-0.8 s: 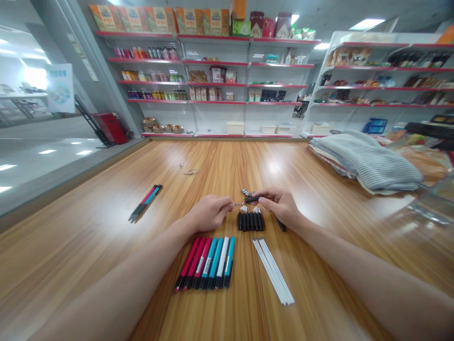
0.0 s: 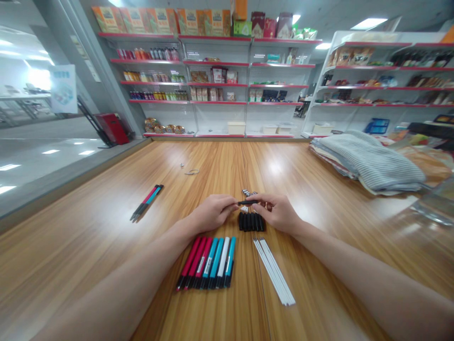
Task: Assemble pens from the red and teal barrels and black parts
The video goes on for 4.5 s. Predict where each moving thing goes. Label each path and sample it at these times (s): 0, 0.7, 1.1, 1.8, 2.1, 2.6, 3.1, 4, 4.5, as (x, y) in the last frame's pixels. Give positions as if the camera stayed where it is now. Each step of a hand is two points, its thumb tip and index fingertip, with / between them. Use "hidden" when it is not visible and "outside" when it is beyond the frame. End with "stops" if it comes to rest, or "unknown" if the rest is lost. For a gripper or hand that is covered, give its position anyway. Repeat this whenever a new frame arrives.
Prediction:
right hand: (254, 207)/(248, 200) (250, 209)/(248, 202) (251, 209)/(249, 203) (253, 209)/(248, 203) (252, 208)/(249, 202) (252, 209)/(249, 204) (251, 209)/(248, 204) (253, 205)/(250, 203) (262, 194)/(261, 203)

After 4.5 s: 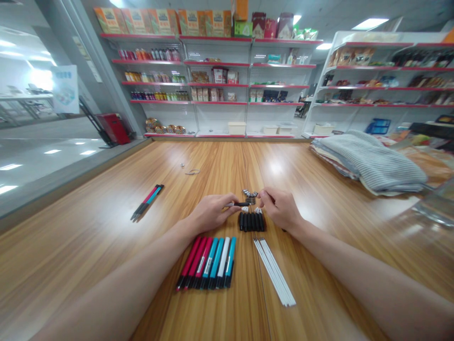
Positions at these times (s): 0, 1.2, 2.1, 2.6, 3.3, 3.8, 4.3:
right hand: (263, 194)/(261, 203) (266, 204)/(267, 203) (263, 196)/(261, 198) (266, 199)/(256, 190) (261, 196)/(259, 195) (260, 195)/(259, 196) (265, 195)/(266, 198)

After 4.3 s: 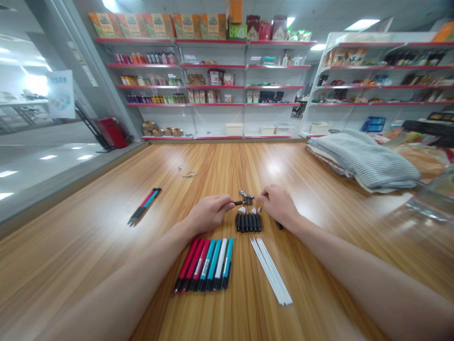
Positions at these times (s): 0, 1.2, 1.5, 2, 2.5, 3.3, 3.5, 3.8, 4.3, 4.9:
silver pen tip: (253, 198) (252, 195) (245, 201) (243, 202) (243, 202) (243, 201) (243, 202) (243, 203) hidden hidden
right hand: (262, 195)/(263, 199) (256, 193)/(253, 196) (250, 200)/(247, 200) (251, 204)/(244, 204) (250, 205)/(242, 202) (248, 206)/(240, 202) (248, 206)/(241, 203) (247, 207)/(243, 205) stops

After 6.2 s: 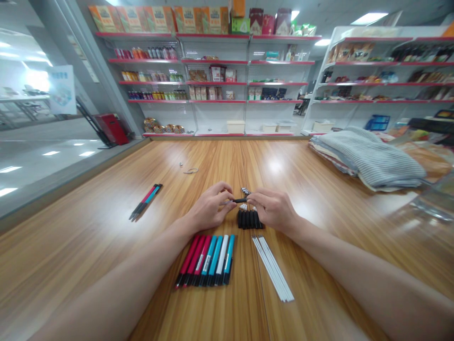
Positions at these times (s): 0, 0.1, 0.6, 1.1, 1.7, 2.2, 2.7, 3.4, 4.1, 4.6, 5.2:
white pen barrel: (231, 201) (230, 199) (232, 188) (232, 190) (234, 191) (236, 191) (236, 197) (235, 198) (236, 195) (235, 194) (234, 200)
black pen grip: (240, 200) (239, 198) (249, 188) (248, 190) (249, 191) (250, 193) (251, 196) (250, 198) (251, 196) (250, 196) (248, 200)
left hand: (234, 204)/(235, 203) (231, 200)/(231, 203) (214, 181)/(209, 196) (218, 184)/(208, 197) (219, 186)/(213, 198) (223, 189)/(223, 195) (225, 194)/(218, 209) (225, 193)/(216, 208) (227, 195)/(226, 201) (225, 194)/(226, 197) (224, 191)/(217, 208)
right hand: (252, 201)/(249, 203) (252, 200)/(249, 202) (262, 191)/(258, 191) (261, 192)/(257, 193) (256, 194)/(259, 197) (258, 196)/(265, 205) (260, 194)/(268, 204) (258, 198)/(268, 207) (260, 195)/(269, 208) (259, 195)/(269, 209) (256, 204)/(267, 212)

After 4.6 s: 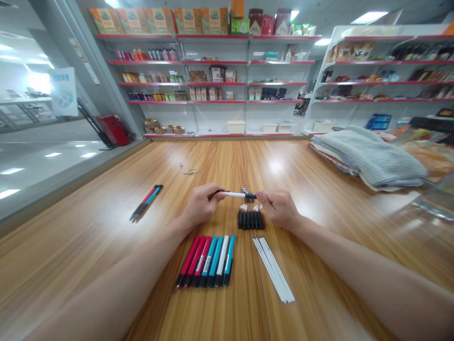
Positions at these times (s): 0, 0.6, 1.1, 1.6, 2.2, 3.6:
white pen barrel: (236, 194) (235, 200) (235, 199) (230, 192) (207, 194) (197, 193)
black pen grip: (250, 196) (249, 200) (249, 200) (243, 195) (208, 209) (196, 212)
silver pen tip: hidden hidden hidden hidden (209, 220) (194, 222)
left hand: (226, 194)/(226, 197) (225, 192)/(218, 209) (226, 196)/(221, 205) (221, 188)/(219, 189) (209, 180)/(206, 176) (200, 180)/(207, 173)
right hand: (259, 196)/(269, 209) (256, 204)/(268, 212) (257, 203)/(268, 211) (253, 203)/(262, 209) (257, 198)/(270, 209) (258, 198)/(271, 210)

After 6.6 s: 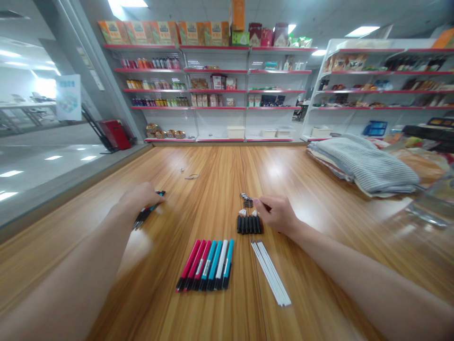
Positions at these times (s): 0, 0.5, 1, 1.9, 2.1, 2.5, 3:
teal pen barrel: (228, 264) (228, 264) (228, 264) (231, 274) (232, 274) (233, 277) (252, 225)
right hand: (256, 203)/(270, 213) (270, 186)/(268, 199) (288, 191)/(284, 202) (239, 274)/(235, 271) (242, 273)/(234, 271) (246, 272)/(237, 273) (258, 245)/(255, 252)

